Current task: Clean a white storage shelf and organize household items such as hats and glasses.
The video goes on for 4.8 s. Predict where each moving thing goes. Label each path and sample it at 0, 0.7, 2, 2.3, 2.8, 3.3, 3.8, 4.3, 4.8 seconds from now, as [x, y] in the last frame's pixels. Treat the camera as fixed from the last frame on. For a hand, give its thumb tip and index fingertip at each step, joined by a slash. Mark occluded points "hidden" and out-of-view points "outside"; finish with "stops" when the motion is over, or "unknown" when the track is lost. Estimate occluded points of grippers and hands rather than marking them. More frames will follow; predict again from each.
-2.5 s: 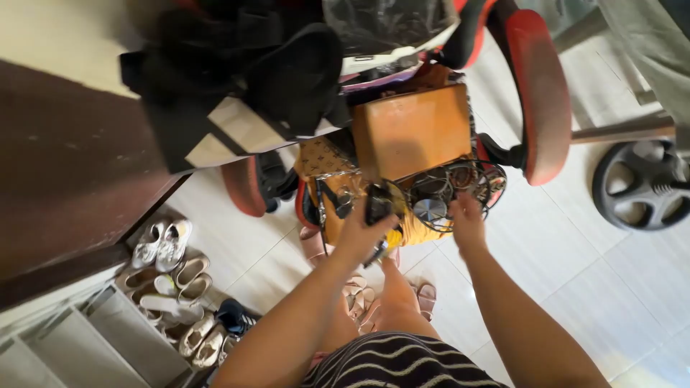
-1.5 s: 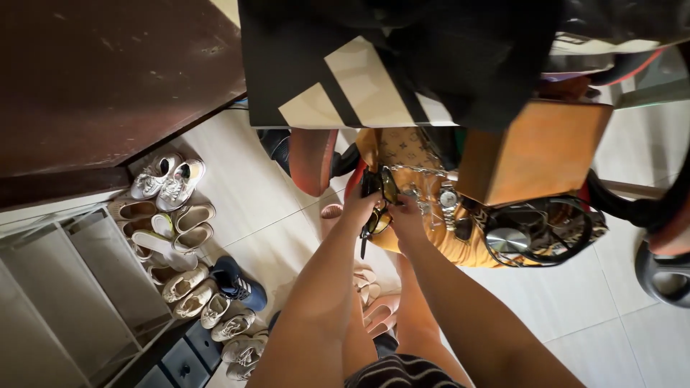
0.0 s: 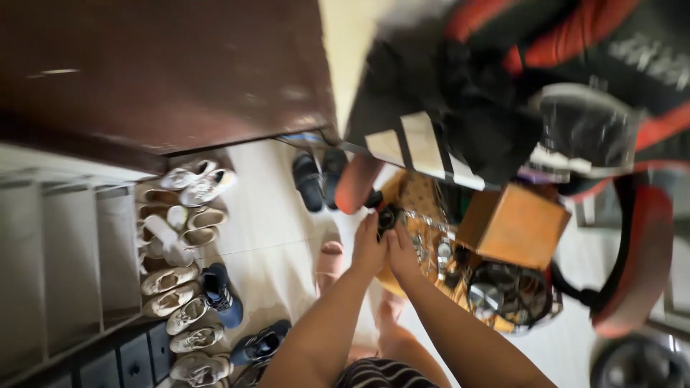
left hand: [388, 232]/[374, 210] [268, 313]/[259, 284] unknown
right hand: [391, 231]/[395, 219] [280, 291]/[257, 295] unknown

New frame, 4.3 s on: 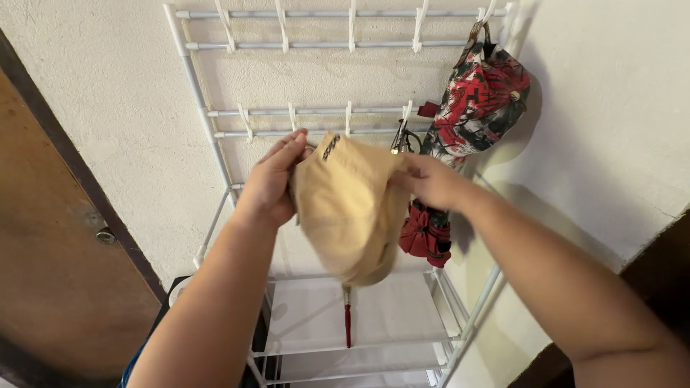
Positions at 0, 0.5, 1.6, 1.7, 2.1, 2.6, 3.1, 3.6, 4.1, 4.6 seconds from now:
tan baseball cap: [347, 207] [290, 254] [333, 270] [340, 275] [317, 322] [291, 373] outside outside outside outside
red, black and white patterned cap: [480, 106] [474, 107] hidden hidden [389, 301] [348, 335] [335, 375] [350, 364] [344, 354] [351, 360]
dark red folded umbrella with ribbon bow: [427, 232] [427, 232] [427, 232] [427, 232] [427, 232] [427, 232] [427, 232] [427, 232] [433, 213] [451, 211]
left hand: [298, 137]/[309, 132] [300, 174]/[312, 168] [326, 208]/[335, 208] [326, 210]/[338, 213] [333, 222]/[348, 233] [319, 284]/[327, 285] [325, 303]/[335, 292] [325, 304]/[336, 298] [320, 302]/[331, 300] [326, 303]/[339, 302]
right hand: [396, 170]/[388, 161] [503, 87]/[522, 84] unknown

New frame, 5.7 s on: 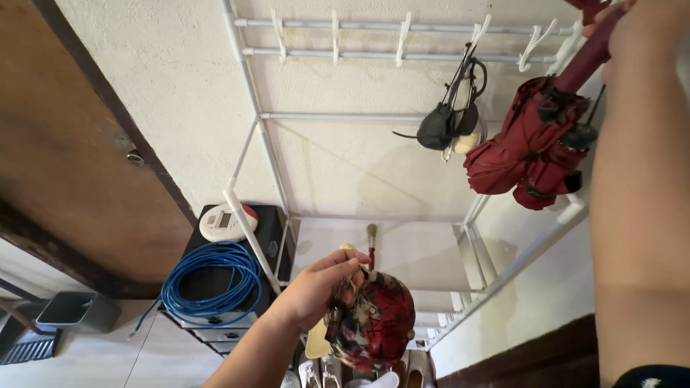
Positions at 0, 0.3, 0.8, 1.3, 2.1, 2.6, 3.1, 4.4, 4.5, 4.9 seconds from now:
tan baseball cap: [317, 341] [302, 350] [306, 369] outside hidden hidden hidden hidden hidden hidden
red, black and white patterned cap: [371, 319] [362, 329] [364, 379] outside hidden hidden hidden hidden hidden hidden
dark red folded umbrella with ribbon bow: [534, 135] [536, 198] outside outside hidden hidden hidden hidden hidden hidden
left hand: [353, 260]/[367, 262] [354, 269]/[369, 269] [371, 323]/[388, 327] outside unknown
right hand: outside/[626, 3] [685, 35]/[663, 45] outside unknown

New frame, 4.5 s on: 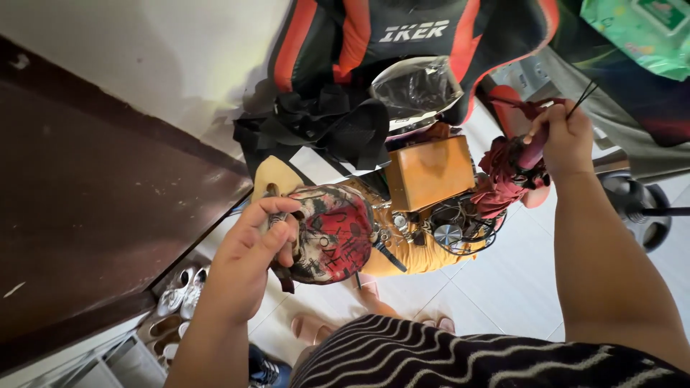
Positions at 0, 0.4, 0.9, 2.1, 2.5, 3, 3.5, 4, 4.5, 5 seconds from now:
tan baseball cap: [275, 178] [291, 193] [308, 189] [346, 198] [358, 186] [377, 170] [378, 166] [380, 170] [379, 172] [368, 182]
red, black and white patterned cap: [329, 235] [340, 251] [367, 238] [408, 224] [422, 204] [437, 186] [436, 183] [439, 186] [438, 185] [431, 189]
dark red folded umbrella with ribbon bow: [509, 170] [523, 164] [497, 152] [468, 92] [467, 73] [457, 38] [468, 53] [457, 61] [460, 82] [456, 84]
left hand: [284, 227]/[295, 210] [306, 234]/[315, 220] [345, 217]/[353, 207] [385, 231]/[390, 220] [402, 215]/[406, 207] [424, 185]/[426, 179] [425, 186]/[427, 180] [427, 193]/[429, 188] [426, 194]/[430, 190] [416, 191]/[420, 184]
right hand: [556, 102]/[545, 116] [596, 89]/[588, 104] [534, 64]/[533, 87] [499, 50]/[499, 69] [507, 61]/[505, 81] [496, 61]/[494, 78] [515, 57]/[516, 74] [484, 60]/[485, 78] [482, 63]/[478, 71] [462, 91]/[468, 71]

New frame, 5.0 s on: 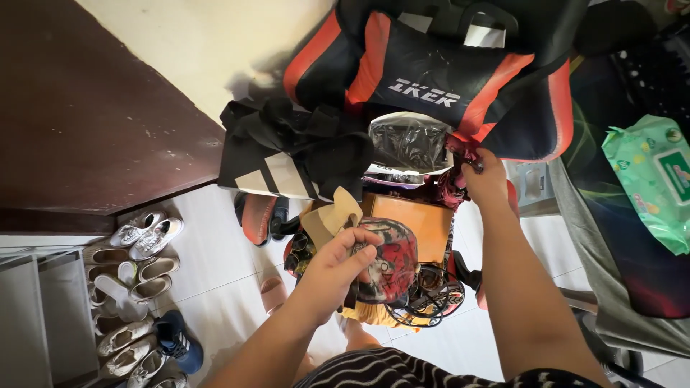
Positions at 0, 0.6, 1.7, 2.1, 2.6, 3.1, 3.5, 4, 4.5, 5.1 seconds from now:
tan baseball cap: [332, 218] [379, 206] hidden hidden hidden hidden hidden hidden hidden hidden
red, black and white patterned cap: [385, 261] [454, 258] [358, 128] [357, 128] [374, 135] hidden hidden hidden hidden hidden
dark red folded umbrella with ribbon bow: [457, 172] [437, 184] [437, 184] [437, 184] [437, 184] hidden hidden hidden hidden hidden
left hand: [372, 251]/[380, 244] [467, 218]/[472, 212] [362, 157]/[330, 105] [357, 158]/[332, 101] [300, 172]/[291, 121] outside outside unknown
right hand: [464, 165]/[479, 149] [473, 210]/[460, 199] [404, 143]/[419, 139] [394, 139]/[415, 130] [299, 153]/[311, 123] outside outside unknown

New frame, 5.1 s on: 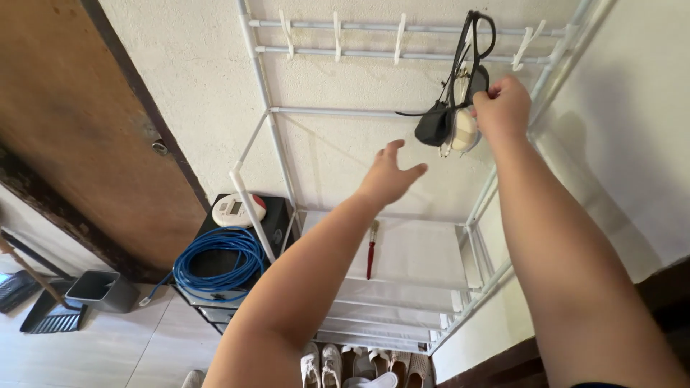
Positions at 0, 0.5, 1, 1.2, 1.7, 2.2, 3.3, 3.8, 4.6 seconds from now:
black-framed glasses: [478, 60] [353, 221] [326, 243] [326, 238] [327, 234] [339, 219] [377, 211] [381, 211] [360, 216]
left hand: [423, 168]/[398, 141] [368, 208]/[336, 198] [338, 236]/[342, 213] [333, 230]/[341, 211] [339, 229]/[338, 212] [358, 223]/[360, 192] [365, 227]/[368, 193] [365, 225]/[364, 211] [349, 221]/[354, 212]
right hand: [479, 95]/[486, 98] [375, 243]/[383, 241] [351, 259]/[357, 253] [371, 240]/[375, 237] [487, 95]/[488, 91] [376, 176]/[376, 175] [386, 208]/[380, 195] [414, 206]/[405, 190] [458, 84]/[475, 80]

